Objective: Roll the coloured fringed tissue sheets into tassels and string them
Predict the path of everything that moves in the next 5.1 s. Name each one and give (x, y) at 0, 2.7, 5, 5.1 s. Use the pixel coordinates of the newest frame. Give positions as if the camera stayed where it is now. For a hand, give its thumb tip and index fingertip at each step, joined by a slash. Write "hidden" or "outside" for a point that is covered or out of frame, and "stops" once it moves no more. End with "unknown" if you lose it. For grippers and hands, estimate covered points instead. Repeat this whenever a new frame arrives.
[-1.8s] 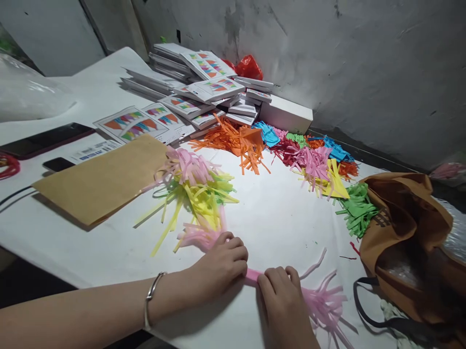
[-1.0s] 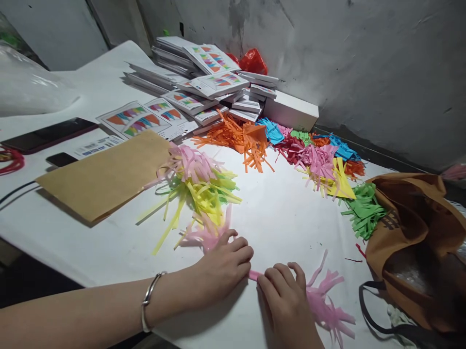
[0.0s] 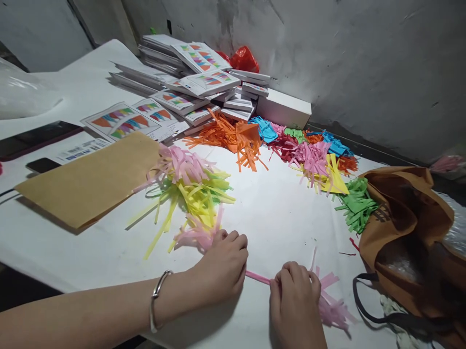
left hand: (242, 265)/(241, 271) (434, 261)/(417, 257) (242, 302)/(233, 289) (237, 288)/(233, 285)

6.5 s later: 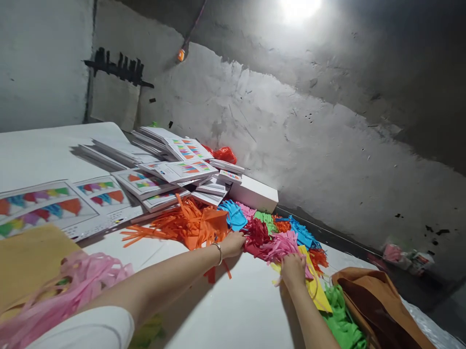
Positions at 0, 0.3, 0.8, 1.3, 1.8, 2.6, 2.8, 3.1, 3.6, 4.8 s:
left hand: (246, 249)/(247, 242) (246, 247)/(245, 240) (247, 261)/(246, 257) (246, 268)/(245, 263) (250, 270)/(249, 272) (248, 269)/(247, 269) (249, 268)/(249, 269) (250, 265)/(250, 265) (251, 269)/(251, 272) (266, 215)/(263, 210)
right hand: (275, 261)/(279, 256) (243, 255)/(246, 248) (249, 254)/(252, 254) (249, 267)/(247, 270) (254, 268)/(253, 268) (258, 270)/(254, 275) (258, 268)/(259, 274) (258, 268)/(260, 273) (259, 273)/(257, 276) outside/(356, 348)

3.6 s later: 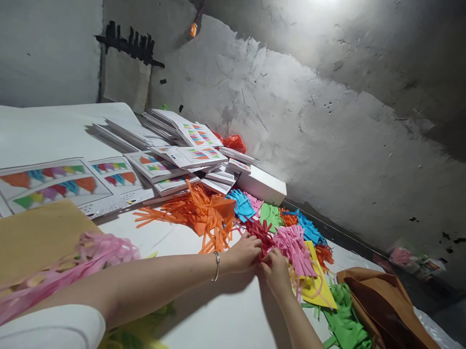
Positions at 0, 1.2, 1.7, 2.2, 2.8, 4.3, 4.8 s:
red fringed tissue sheet: hidden (338, 322) outside outside outside outside outside
stack of dark red fringed tissue: (261, 236) (263, 222) (257, 232) stops
left hand: (258, 260)/(257, 262) (276, 207)/(273, 202) outside outside outside outside outside
right hand: (265, 263)/(263, 266) outside outside outside outside unknown

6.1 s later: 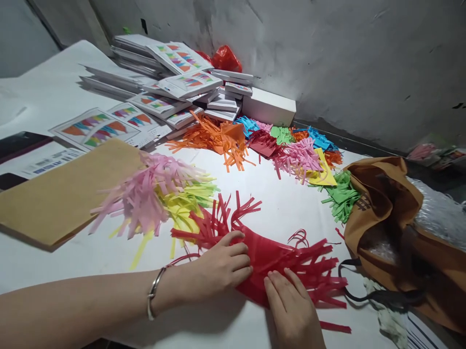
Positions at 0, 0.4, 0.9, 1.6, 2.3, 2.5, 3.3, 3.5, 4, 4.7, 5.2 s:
red fringed tissue sheet: (262, 262) (263, 266) (256, 261) (259, 252) (259, 249) (257, 247) (254, 244) (253, 245) (256, 249) (255, 244) (257, 248)
left hand: (250, 269)/(252, 275) (239, 269)/(240, 282) (234, 273)/(235, 283) (238, 238)/(241, 247) (252, 250)/(254, 243) (246, 253)/(243, 260) (243, 237)/(236, 244) (248, 243)/(242, 236) (243, 247)/(237, 253) (244, 238)/(243, 242) (251, 248)/(243, 254)
right hand: (280, 295)/(265, 283) (299, 287)/(306, 271) (269, 302)/(253, 289) (270, 245)/(272, 255) (268, 262)/(257, 264) (267, 265)/(259, 271) (268, 246)/(265, 247) (265, 253)/(258, 258) (271, 260)/(263, 267) (262, 256)/(254, 257) (266, 260)/(257, 264)

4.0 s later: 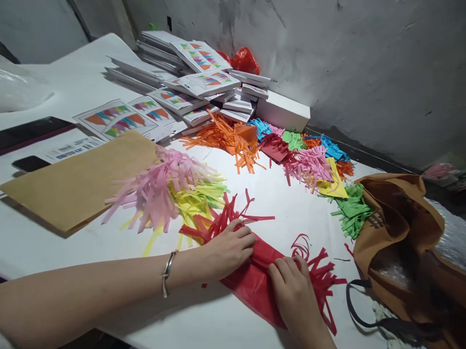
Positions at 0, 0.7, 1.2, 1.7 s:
left hand: (250, 253)/(244, 258) (251, 243)/(249, 247) (258, 255)/(250, 260) (254, 260)/(249, 264)
right hand: (278, 271)/(269, 276) (271, 265)/(261, 264) (274, 270)/(263, 272) (280, 275)/(274, 282)

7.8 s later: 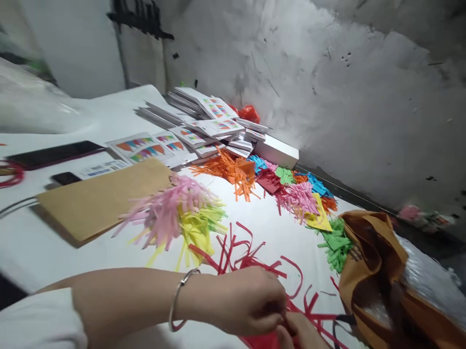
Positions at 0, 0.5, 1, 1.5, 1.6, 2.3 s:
red fringed tissue sheet: (284, 318) (229, 228) (182, 205) stops
red fringed tissue sheet: (255, 269) (255, 269) (267, 302) (262, 306) (266, 305) (266, 299)
left hand: (273, 322)/(280, 328) (194, 186)/(193, 191) outside/(262, 321) (209, 321)/(238, 281) outside/(256, 317) (247, 283)/(245, 289)

